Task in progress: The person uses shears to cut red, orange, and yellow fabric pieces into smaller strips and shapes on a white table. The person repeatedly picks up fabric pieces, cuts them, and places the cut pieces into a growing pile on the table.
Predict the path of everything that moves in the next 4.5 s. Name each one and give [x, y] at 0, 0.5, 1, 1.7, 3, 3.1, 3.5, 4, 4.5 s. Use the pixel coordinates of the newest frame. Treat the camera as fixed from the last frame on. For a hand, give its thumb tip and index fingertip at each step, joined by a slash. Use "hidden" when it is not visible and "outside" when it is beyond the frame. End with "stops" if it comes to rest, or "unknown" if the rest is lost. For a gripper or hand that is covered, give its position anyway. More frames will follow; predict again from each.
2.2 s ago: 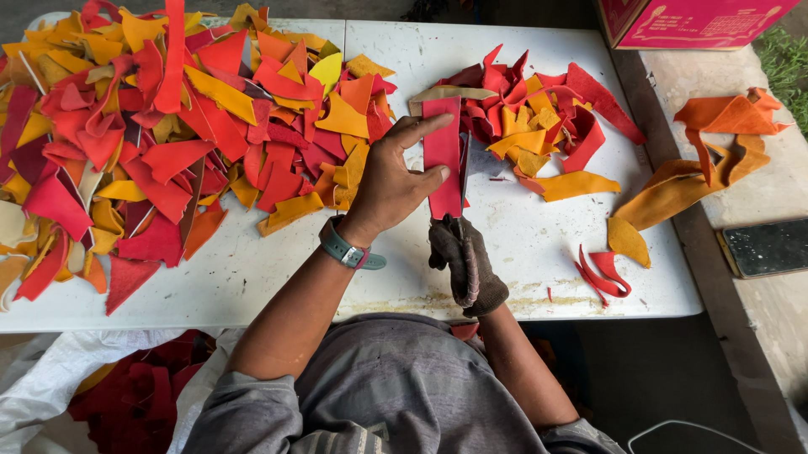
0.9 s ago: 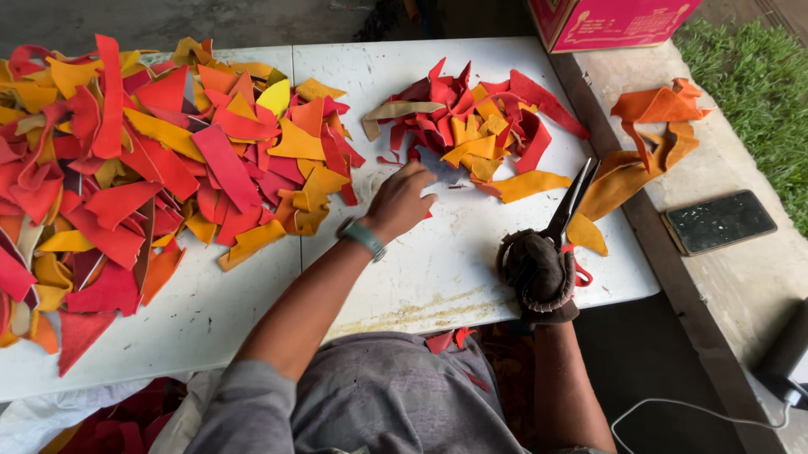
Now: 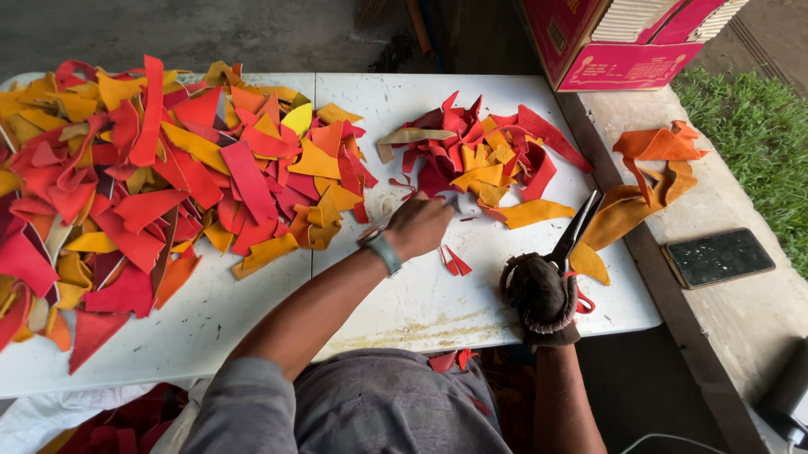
large black shears: [559, 256] [549, 263] [520, 237] [514, 237] [501, 249] [481, 255] [448, 252] [460, 258] [408, 267]
grey fabric piece: [460, 202] [441, 223] [435, 242] [429, 242] [391, 211] [386, 210] stops
left hand: [442, 220]/[443, 220] [421, 236]/[416, 201] [419, 250]/[413, 214] [394, 224]/[406, 194] [387, 232]/[379, 222] [383, 229]/[374, 226] [374, 227]/[367, 216] [362, 216]/[360, 212] [373, 227]/[362, 226]
right hand: [536, 262]/[516, 268] [511, 267]/[500, 281] [466, 255]/[464, 251] [465, 266]/[460, 239] [469, 251]/[463, 269] [454, 257]/[445, 273] [417, 259]/[413, 261] [437, 265]/[429, 262] [388, 273]/[381, 283]

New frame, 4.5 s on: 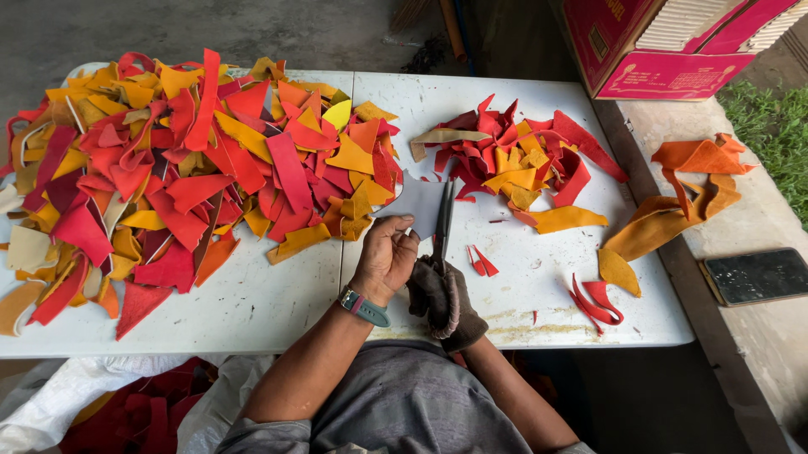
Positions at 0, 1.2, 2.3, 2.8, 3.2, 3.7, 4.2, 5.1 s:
large black shears: [441, 260] [439, 257] [475, 238] [443, 249] [445, 258] [453, 251] [457, 242] [475, 249]
grey fabric piece: [419, 206] [410, 220] [430, 198] [425, 150] [430, 157] [441, 183] [440, 215] [454, 239]
left hand: [406, 218]/[396, 218] [403, 204]/[406, 201] [426, 230]/[426, 188] [430, 193]/[428, 158] [435, 201]/[434, 166] [445, 217]/[447, 178] [444, 226]/[449, 182] [457, 240]/[462, 204]
right hand: [420, 265]/[412, 275] [429, 266]/[424, 273] [434, 252]/[434, 255] [422, 261]/[421, 253] [423, 260]/[424, 275] [429, 257]/[428, 275] [431, 259]/[431, 265] [454, 260]/[449, 274]

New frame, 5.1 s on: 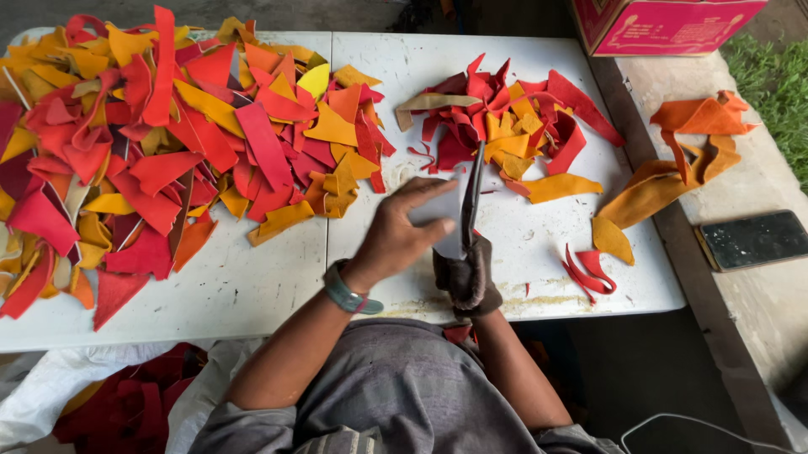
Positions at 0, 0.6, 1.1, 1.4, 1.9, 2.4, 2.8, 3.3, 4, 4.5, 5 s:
large black shears: [467, 230] [631, 249] [527, 233] [611, 245] [610, 245] [603, 243] [546, 240] [494, 226] [486, 238] [492, 231] [445, 250]
grey fabric piece: [444, 221] [300, 143] stops
jagged orange fabric piece: hidden hidden hidden hidden [474, 225] [435, 199] [465, 194] [448, 256] [422, 192] [442, 193] [432, 185]
triangular yellow fabric piece: hidden hidden hidden hidden [544, 176] [457, 210] stops
jagged yellow fabric piece: hidden hidden hidden hidden [515, 194] [484, 213] stops
small red fabric trimmings: [475, 242] [475, 242] [514, 282] [513, 316] stops
left hand: [447, 222]/[451, 184] [451, 218]/[453, 194] [488, 279]/[489, 268] [498, 211]/[496, 170] [466, 223]/[463, 217] [477, 232]/[465, 231] [466, 202]/[469, 189] [448, 230]/[436, 254] [413, 206]/[417, 188] [430, 233]/[426, 181] [418, 204]/[411, 149]
right hand: [445, 243]/[441, 257] [593, 253]/[575, 256] [506, 240]/[504, 241] [580, 250]/[564, 255] [581, 249]/[563, 257] [572, 244]/[556, 254] [506, 255]/[501, 249] [456, 255]/[457, 226] [463, 249]/[457, 241] [458, 247]/[452, 238] [422, 262]/[424, 269]

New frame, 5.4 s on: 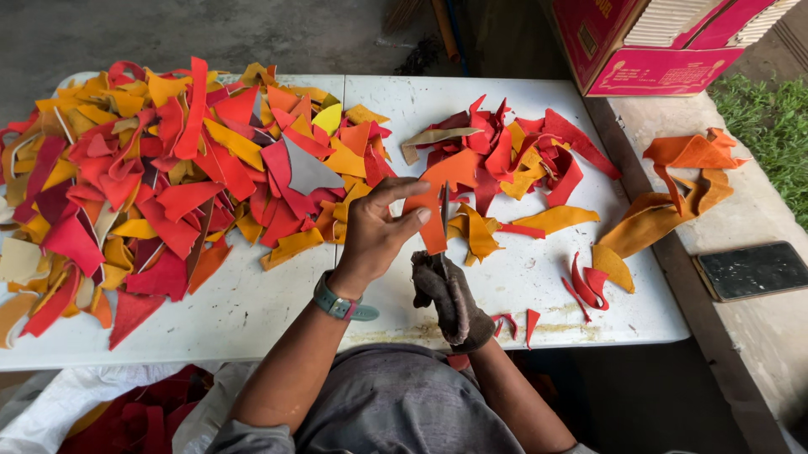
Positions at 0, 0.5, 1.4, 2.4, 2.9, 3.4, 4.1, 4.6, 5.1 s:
large black shears: [446, 259] [458, 260] [527, 253] [516, 255] [487, 251] [482, 243] [503, 231] [524, 243] [512, 244]
jagged orange fabric piece: [439, 189] [468, 193] [452, 215] [445, 211] [433, 205] [434, 210] [442, 262] [422, 229] [420, 227]
rounded orange fabric piece: hidden hidden [242, 131] [247, 150] stops
left hand: [426, 214]/[427, 187] [440, 230]/[446, 200] [238, 136]/[217, 102] [440, 192]/[433, 198] [427, 202]/[431, 184] [423, 206]/[412, 187] [434, 274]/[439, 249] [412, 218]/[416, 229] [406, 217]/[416, 207]
right hand: [422, 271]/[415, 275] [428, 267]/[430, 267] [503, 266]/[493, 273] [489, 259]/[481, 268] [456, 261]/[455, 262] [449, 252]/[447, 256] [473, 238]/[470, 243] [492, 250]/[490, 271] [481, 253]/[472, 255]

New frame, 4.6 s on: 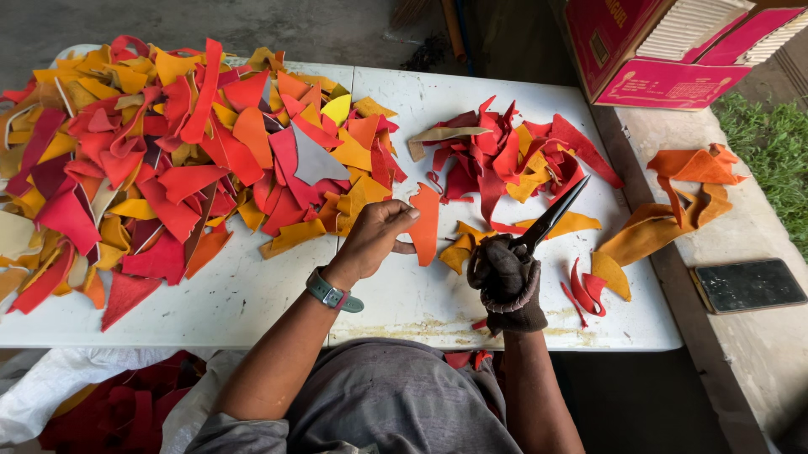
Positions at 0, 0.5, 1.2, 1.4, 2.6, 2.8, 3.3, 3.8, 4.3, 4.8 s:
large black shears: [526, 242] [514, 242] [445, 251] [445, 251] [463, 256] [464, 249] [592, 258] [581, 264] [555, 235] [532, 210]
jagged orange fabric piece: [424, 223] [423, 221] [433, 167] [438, 168] [454, 218] [456, 213] [224, 95] stops
triangular yellow fabric piece: [461, 246] [461, 246] [461, 246] [461, 246] [461, 246] [461, 246] [461, 246] [499, 252] [491, 232] [469, 232]
left hand: [415, 212]/[418, 223] [410, 210]/[420, 201] [436, 195]/[436, 152] [438, 197]/[442, 155] [453, 245]/[459, 200] [451, 245]/[458, 202] [313, 153]/[292, 120] [500, 248]/[499, 243] [472, 228]/[466, 181] [453, 235]/[474, 221]
right hand: [493, 248]/[491, 269] [482, 250]/[472, 252] [423, 264]/[421, 260] [424, 259]/[422, 265] [438, 263]/[432, 282] [432, 266]/[429, 278] [585, 269]/[553, 257] [538, 272]/[539, 273] [503, 251]/[519, 228] [494, 220]/[487, 222]

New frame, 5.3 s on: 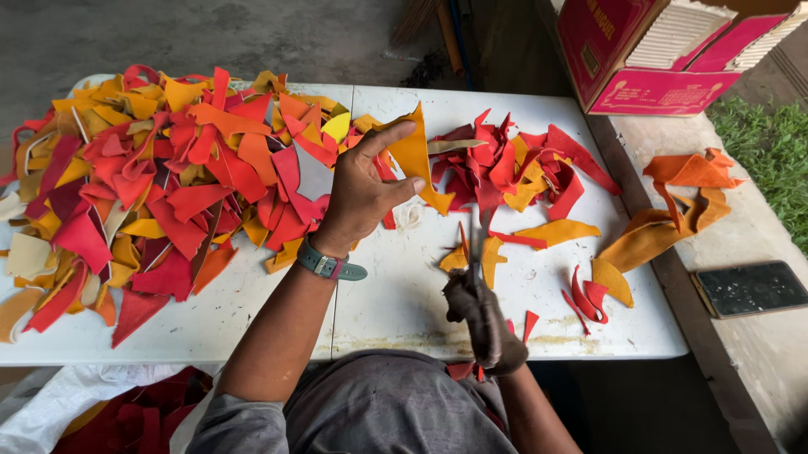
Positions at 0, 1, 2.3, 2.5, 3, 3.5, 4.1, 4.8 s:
large black shears: [476, 274] [453, 268] [561, 251] [596, 277] [577, 280] [583, 273] [564, 258] [549, 230]
triangular yellow fabric piece: [413, 154] [434, 171] [271, 107] [253, 117] stops
jagged yellow fabric piece: [487, 256] [487, 256] [487, 256] [487, 256] [489, 271] [497, 292] [488, 230] [481, 242]
left hand: [420, 182]/[413, 126] [438, 196]/[435, 145] [280, 126]/[274, 99] [299, 162]/[293, 138] [484, 255]/[489, 244] [491, 279]/[496, 274] [476, 236]/[479, 221] [464, 250]/[469, 218]
right hand: [455, 286]/[451, 290] [433, 277]/[432, 290] [503, 279]/[503, 280] [543, 276]/[541, 285] [528, 297]/[527, 296] [535, 287]/[536, 287] [528, 259]/[524, 259] [496, 254]/[505, 224]

